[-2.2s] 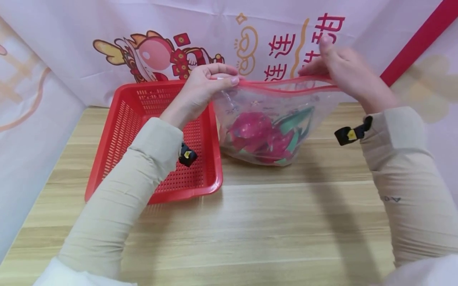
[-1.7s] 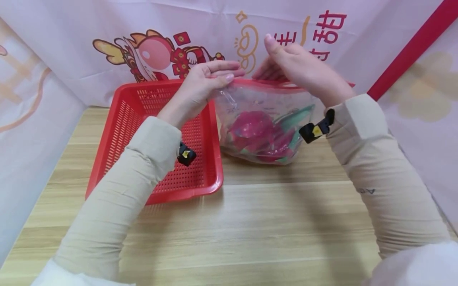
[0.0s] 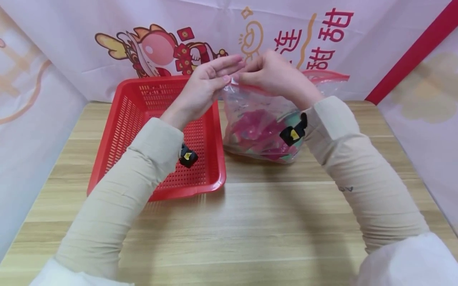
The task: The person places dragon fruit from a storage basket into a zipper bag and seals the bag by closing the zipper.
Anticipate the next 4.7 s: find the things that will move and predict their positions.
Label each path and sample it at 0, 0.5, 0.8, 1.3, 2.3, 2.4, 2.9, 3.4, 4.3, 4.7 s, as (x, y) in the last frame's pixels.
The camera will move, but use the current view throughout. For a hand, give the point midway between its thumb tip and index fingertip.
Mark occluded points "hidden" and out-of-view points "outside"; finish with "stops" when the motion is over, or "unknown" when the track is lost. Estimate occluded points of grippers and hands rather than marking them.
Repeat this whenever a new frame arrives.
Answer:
left hand: (233, 66) (229, 63) (238, 66) (248, 74) (245, 76) (247, 77) (259, 79) (258, 93) (251, 92) (250, 94)
right hand: (232, 80) (248, 84) (255, 86) (253, 86) (279, 91) (280, 92) (274, 91) (274, 93) (286, 90) (295, 86)

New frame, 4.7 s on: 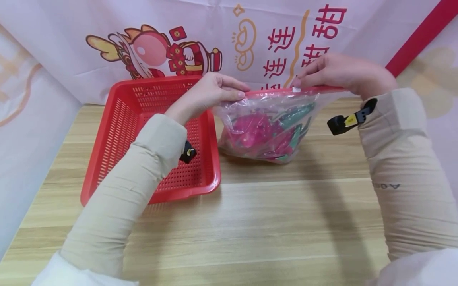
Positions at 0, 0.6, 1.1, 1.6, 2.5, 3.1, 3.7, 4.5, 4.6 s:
left hand: (243, 93) (243, 96) (244, 98) (243, 99) (242, 101) (241, 101) (239, 102) (219, 93) (228, 97)
right hand: (289, 85) (288, 90) (294, 91) (295, 89) (300, 91) (312, 85) (316, 87) (309, 84) (310, 86)

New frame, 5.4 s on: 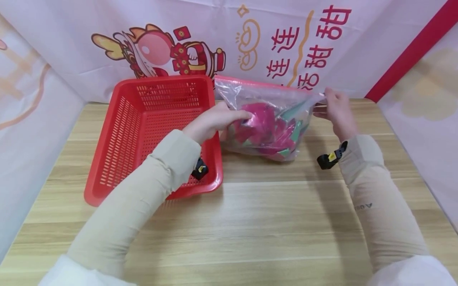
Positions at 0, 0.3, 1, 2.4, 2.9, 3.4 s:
clear zipper bag with dragon fruit: (267, 118) (267, 115) (258, 115) (260, 103) (278, 90) hidden
left hand: (245, 112) (240, 106) (246, 114) (243, 94) (263, 81) unknown
right hand: (314, 90) (314, 97) (284, 111) (291, 102) (313, 85) unknown

